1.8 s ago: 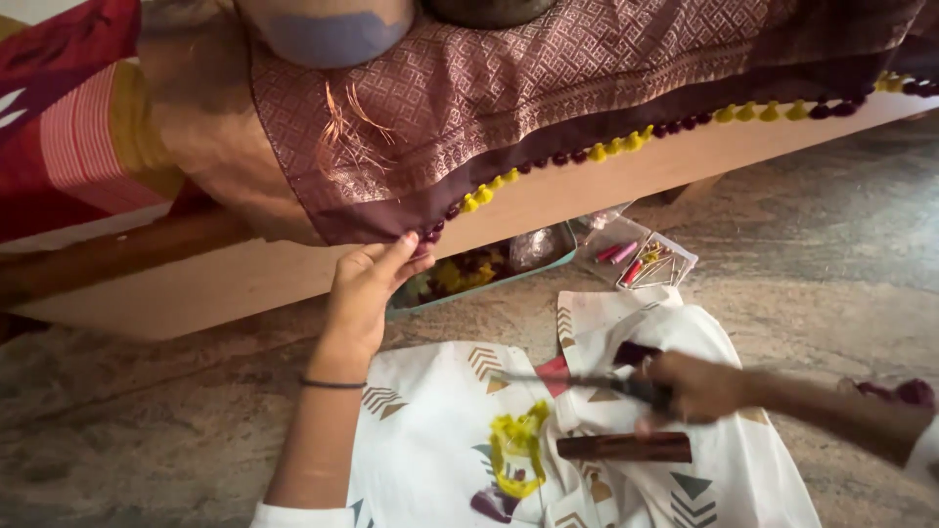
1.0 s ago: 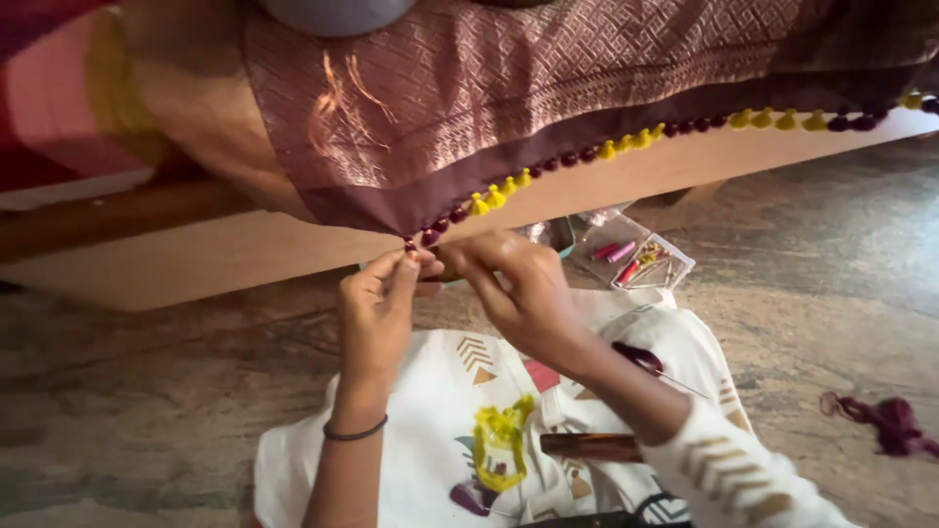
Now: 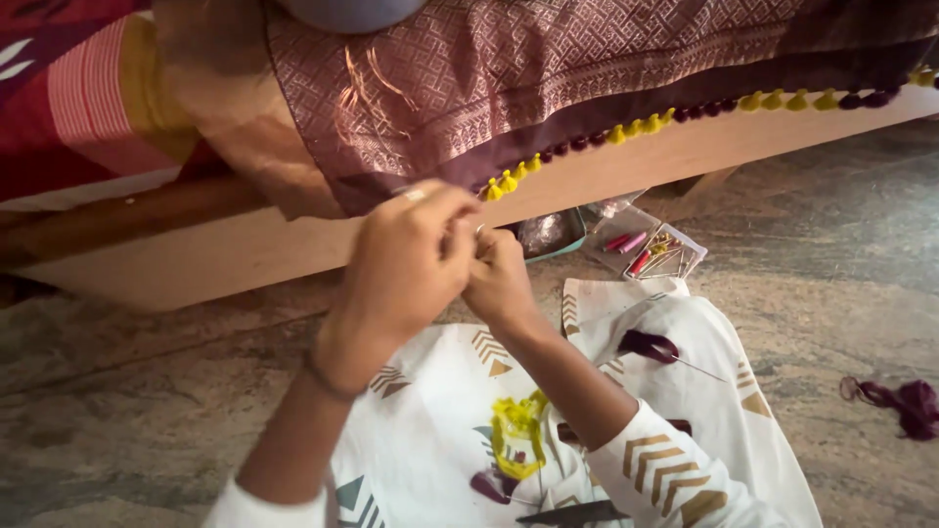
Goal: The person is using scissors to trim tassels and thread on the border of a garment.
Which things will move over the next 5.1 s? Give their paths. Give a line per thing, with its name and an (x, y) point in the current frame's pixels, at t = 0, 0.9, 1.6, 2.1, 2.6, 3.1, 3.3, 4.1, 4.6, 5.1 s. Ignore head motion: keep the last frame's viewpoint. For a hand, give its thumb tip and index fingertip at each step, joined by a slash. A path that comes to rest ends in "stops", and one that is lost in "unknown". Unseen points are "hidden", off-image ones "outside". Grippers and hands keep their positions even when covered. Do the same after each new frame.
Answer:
black-handled metal scissors: (594, 512) (594, 512) (594, 512) (672, 502) (702, 333) (589, 252) (584, 248) (589, 250) (608, 249) (593, 249)
left hand: (467, 217)/(472, 205) (446, 232)/(433, 226) (466, 206)/(462, 202) (435, 169)/(457, 163) (430, 173)/(451, 170) (431, 180)/(449, 178) stops
right hand: (442, 239)/(431, 245) (468, 242)/(460, 238) (683, 491)/(692, 485) (700, 513)/(697, 509) (620, 409)/(654, 385) (563, 355)/(596, 322) (561, 348)/(602, 325) (566, 337)/(609, 324) (584, 347)/(617, 323) (575, 340)/(607, 324)

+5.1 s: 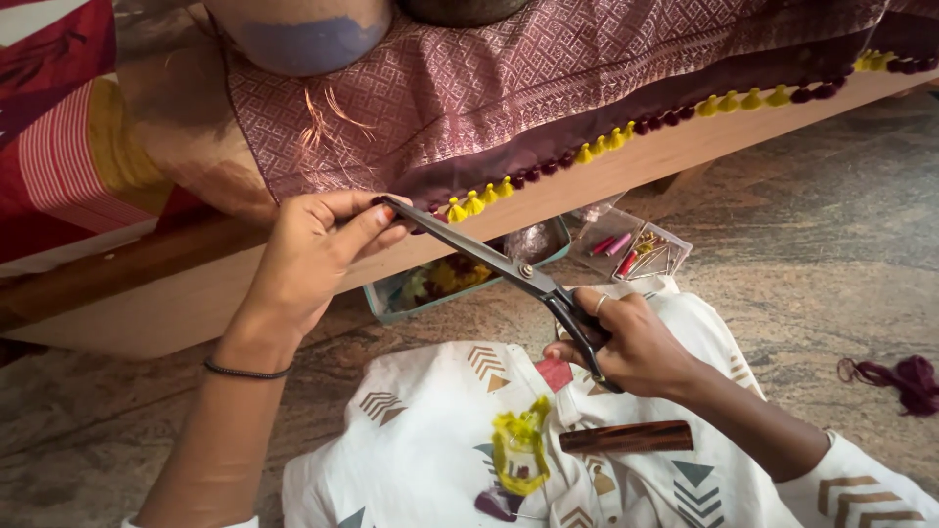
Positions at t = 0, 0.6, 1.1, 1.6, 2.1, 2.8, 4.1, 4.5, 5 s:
black-handled metal scissors: (528, 274) (535, 278) (577, 289) (578, 272) (574, 248) (562, 231) (551, 233) (551, 232) (562, 242)
left hand: (387, 213)/(402, 209) (397, 234)/(413, 218) (361, 222)/(362, 232) (395, 232)/(397, 227) (395, 244)/(394, 231) (389, 245)/(394, 230) (390, 246)/(391, 239) stops
right hand: (547, 354)/(579, 335) (552, 361)/(572, 341) (607, 350)/(635, 336) (624, 320)/(648, 300) (633, 288)/(661, 261) (622, 266)/(603, 239) (610, 272)/(616, 246) (600, 278)/(605, 249) (615, 287)/(605, 249)

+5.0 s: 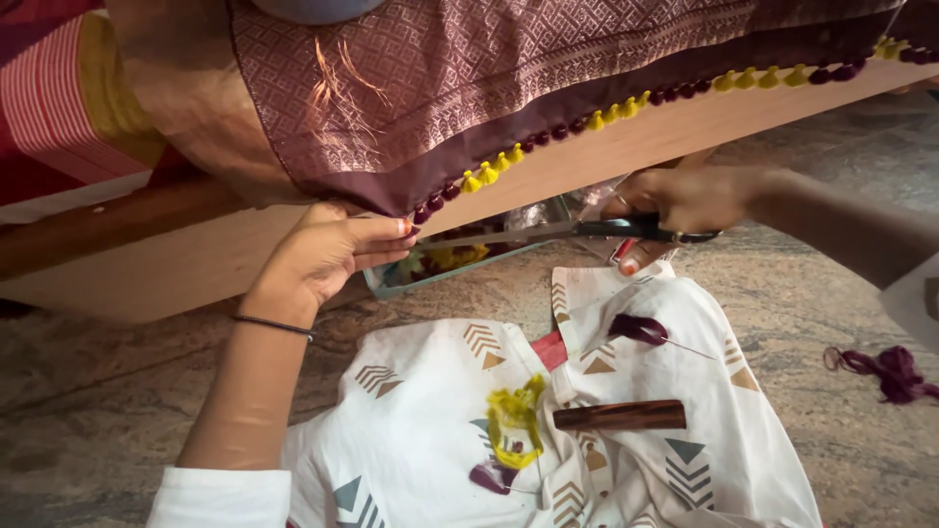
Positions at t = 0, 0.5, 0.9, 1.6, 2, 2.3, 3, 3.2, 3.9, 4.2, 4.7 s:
black-handled metal scissors: (569, 229) (555, 226) (553, 225) (554, 227) (560, 230) (569, 233) (579, 242) (581, 238) (570, 235) (566, 236) (605, 281)
right hand: (621, 275)/(610, 238) (597, 270)/(615, 247) (606, 262)/(606, 241) (599, 269)/(618, 247) (605, 270)/(604, 238) (630, 276)/(596, 232) (622, 287)/(631, 257) (636, 273)/(635, 259) (612, 280)/(599, 247) (610, 279)/(605, 258) (616, 320)/(638, 306)

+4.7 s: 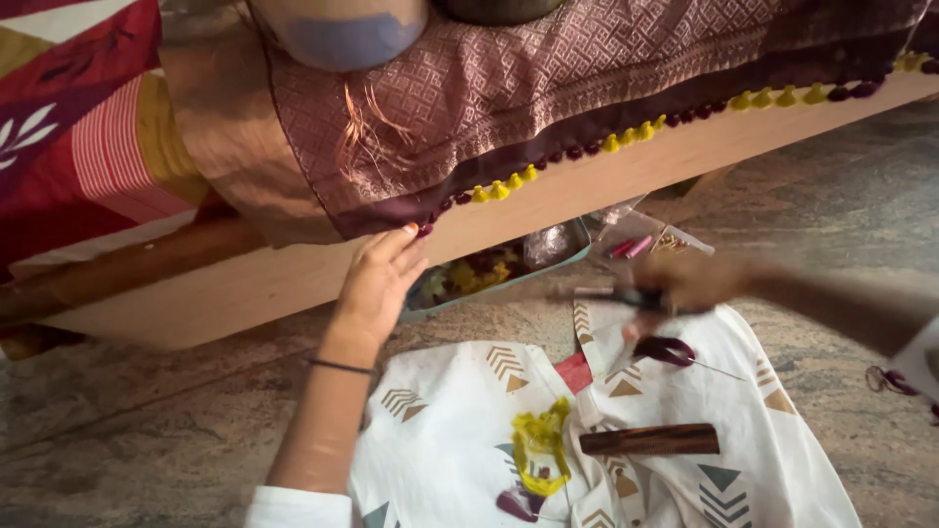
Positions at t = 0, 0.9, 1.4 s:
black-handled metal scissors: (616, 295) (577, 482) hidden
left hand: (403, 233)/(413, 229) (435, 266)/(452, 265) (400, 280)/(393, 281)
right hand: (629, 334)/(651, 320) (464, 282)/(453, 270) (430, 259)/(420, 269)

